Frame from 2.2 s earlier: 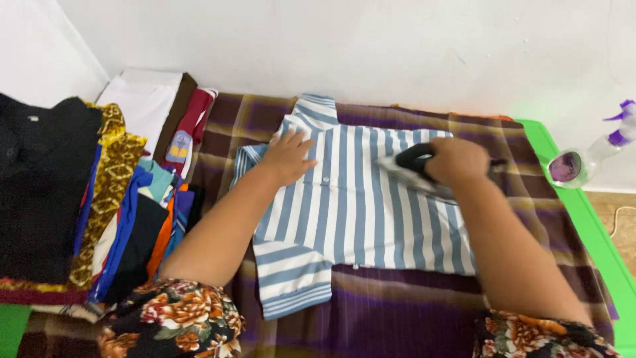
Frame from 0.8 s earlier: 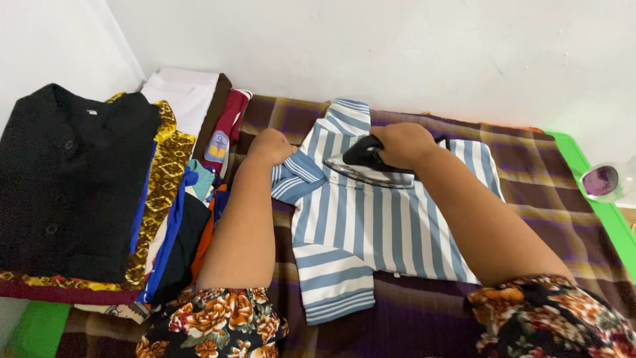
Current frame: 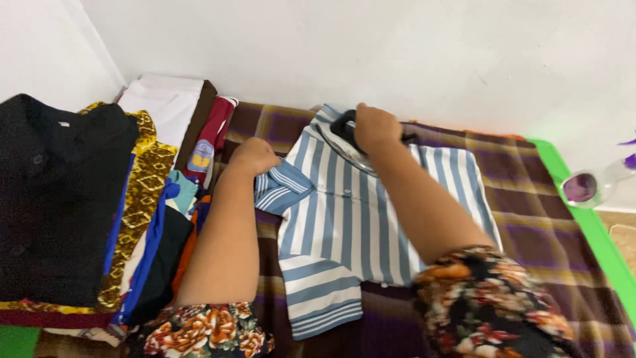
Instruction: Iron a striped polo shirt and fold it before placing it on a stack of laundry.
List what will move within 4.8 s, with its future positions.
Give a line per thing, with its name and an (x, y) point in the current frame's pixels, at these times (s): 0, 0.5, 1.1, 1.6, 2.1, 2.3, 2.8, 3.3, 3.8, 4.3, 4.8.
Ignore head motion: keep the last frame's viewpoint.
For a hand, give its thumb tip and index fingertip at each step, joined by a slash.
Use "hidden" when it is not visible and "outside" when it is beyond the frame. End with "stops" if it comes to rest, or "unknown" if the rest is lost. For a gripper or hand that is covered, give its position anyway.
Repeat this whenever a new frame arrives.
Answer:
black and silver iron: (353, 139) (358, 155) (372, 141) (443, 177) (464, 178) (433, 182) (471, 162) (406, 164) (383, 163) (404, 151) (423, 211)
left hand: (278, 164)/(272, 161) (276, 161)/(271, 159) (273, 159)/(269, 158) (282, 158)/(268, 159) (314, 156)/(315, 145) (336, 172)/(333, 150) (326, 173)/(317, 147) (306, 153)/(295, 137) (285, 155)/(274, 156) (283, 156)/(274, 158) (326, 166)/(326, 153)
right hand: (362, 121)/(363, 117) (366, 140)/(361, 127) (371, 125)/(384, 119) (447, 169)/(444, 160) (474, 164)/(468, 157) (444, 171)/(439, 164) (484, 147)/(484, 143) (421, 148)/(414, 141) (393, 151)/(390, 144) (416, 139)/(414, 132) (438, 203)/(433, 197)

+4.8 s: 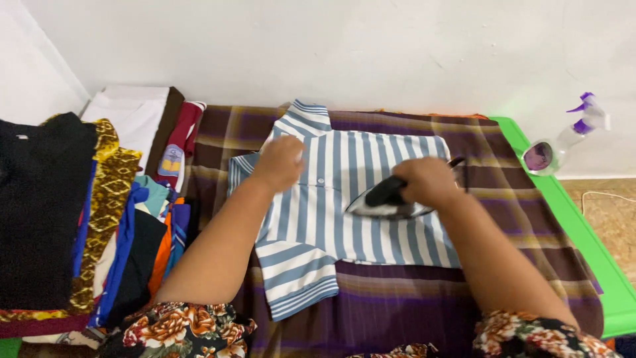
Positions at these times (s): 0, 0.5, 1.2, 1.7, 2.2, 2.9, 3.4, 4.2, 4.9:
black and silver iron: (396, 198) (437, 190) (442, 194) (398, 209) (375, 236) (371, 230) (424, 194) (385, 203) (271, 199)
left hand: (298, 163)/(298, 151) (311, 204)/(302, 163) (299, 240)/(289, 191) (293, 228)/(289, 191) (289, 221)/(289, 191) (288, 216)/(287, 189) (257, 195)/(242, 176) (228, 192)/(225, 194) (222, 190)/(216, 177)
right hand: (409, 189)/(404, 183) (443, 185)/(437, 177) (450, 188)/(445, 179) (408, 203)/(402, 195) (384, 224)/(382, 215) (385, 216)/(384, 210) (434, 181)/(431, 174) (390, 186)/(392, 171) (258, 169)/(265, 150)

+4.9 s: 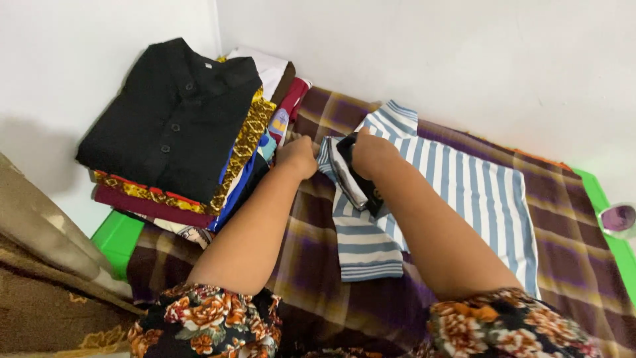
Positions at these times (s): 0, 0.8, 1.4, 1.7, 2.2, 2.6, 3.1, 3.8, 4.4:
black and silver iron: (356, 176) (343, 158) (375, 202) (387, 181) (374, 186) (461, 219) (435, 236) (462, 253) (461, 254)
left hand: (311, 156)/(308, 143) (300, 116)/(296, 105) (296, 116)/(295, 108) (322, 138)/(312, 136) (322, 158)/(313, 158) (322, 160)/(316, 158) (371, 193)/(374, 170) (380, 215)/(388, 187) (380, 217)/(386, 190)
right hand: (357, 146)/(365, 133) (350, 135)/(358, 122) (384, 186)/(374, 166) (394, 166)/(395, 148) (384, 164)/(383, 151) (477, 218)/(459, 199) (450, 229)/(449, 222) (480, 250)/(476, 241) (481, 253)/(478, 244)

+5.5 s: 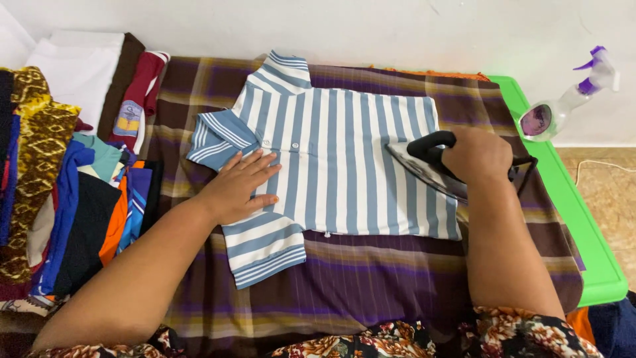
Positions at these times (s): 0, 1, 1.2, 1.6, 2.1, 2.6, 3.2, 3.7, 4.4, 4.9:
blue and white striped polo shirt: (328, 161) (328, 161) (328, 161) (328, 161) (322, 166) (315, 169) (322, 166) (318, 168) (317, 169) (321, 165)
black and silver iron: (442, 164) (358, 152) (384, 122) (348, 125) (401, 109) (275, 110) (382, 115) (288, 103) (354, 142) (412, 164)
left hand: (277, 198)/(278, 165) (267, 126)/(261, 102) (265, 122)/(257, 98) (226, 118)/(214, 107) (223, 113)/(213, 119) (218, 118)/(209, 118) (211, 114)/(209, 114) (212, 115)/(206, 117) (219, 120)/(205, 116) (215, 131)/(193, 124)
right hand: (446, 152)/(444, 142) (374, 136)/(372, 127) (390, 111)/(391, 100) (354, 113)/(352, 103) (402, 91)/(407, 85) (285, 96)/(282, 85) (387, 100)/(387, 91) (296, 90)/(296, 82) (366, 131)/(366, 123) (421, 151)/(423, 143)

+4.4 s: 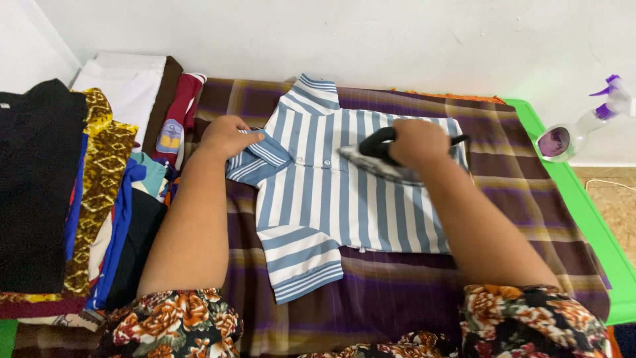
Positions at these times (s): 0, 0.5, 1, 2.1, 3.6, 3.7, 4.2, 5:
blue and white striped polo shirt: (352, 183) (355, 179) (360, 178) (355, 176) (365, 176) stops
black and silver iron: (390, 157) (448, 182) (338, 210) (395, 212) (450, 223) (473, 209) (493, 146) (572, 159)
left hand: (260, 136)/(245, 132) (255, 146)/(232, 139) (245, 168)/(237, 161) (246, 161)/(238, 158) (333, 173)/(331, 143) (336, 177)/(331, 146) (336, 173)/(326, 145) (330, 166)/(317, 140)
right hand: (402, 146)/(401, 139) (457, 166)/(458, 158) (355, 190)/(355, 184) (416, 193)/(414, 184) (423, 214)/(422, 204) (440, 202)/(441, 194) (461, 141)/(455, 132) (551, 149)/(559, 146)

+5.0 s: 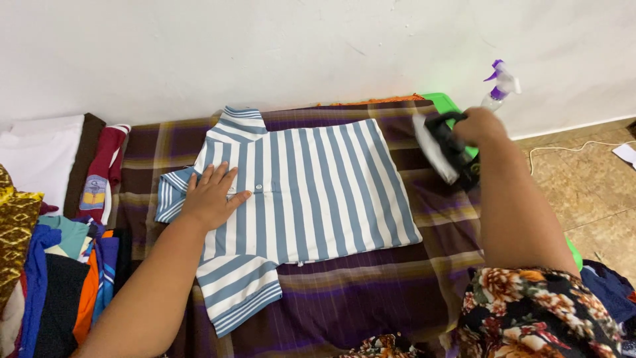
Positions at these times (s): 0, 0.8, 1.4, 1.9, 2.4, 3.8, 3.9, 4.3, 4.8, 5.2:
blue and white striped polo shirt: (293, 196) (295, 198) (307, 214) (303, 176) (275, 69) (289, 192) stops
black and silver iron: (447, 148) (462, 112) (462, 112) (462, 112) (462, 112) (443, 113) (442, 113) (327, 197) (321, 216) (367, 190)
left hand: (248, 192)/(235, 169) (235, 139)/(206, 137) (265, 202)/(263, 189) (126, 72)/(135, 61) (105, 83)/(113, 69) (248, 222)/(230, 188) (249, 222)/(226, 188) (268, 245)/(252, 199) (256, 279)/(242, 213) (254, 288)/(246, 219)
right hand: (452, 137)/(460, 132) (445, 123)/(462, 110) (365, 157)/(355, 133) (423, 95)/(426, 82) (446, 64)/(443, 63) (441, 126)/(458, 118) (445, 124)/(467, 117) (345, 188)/(340, 178) (337, 205)/(329, 198) (378, 181)/(375, 172)

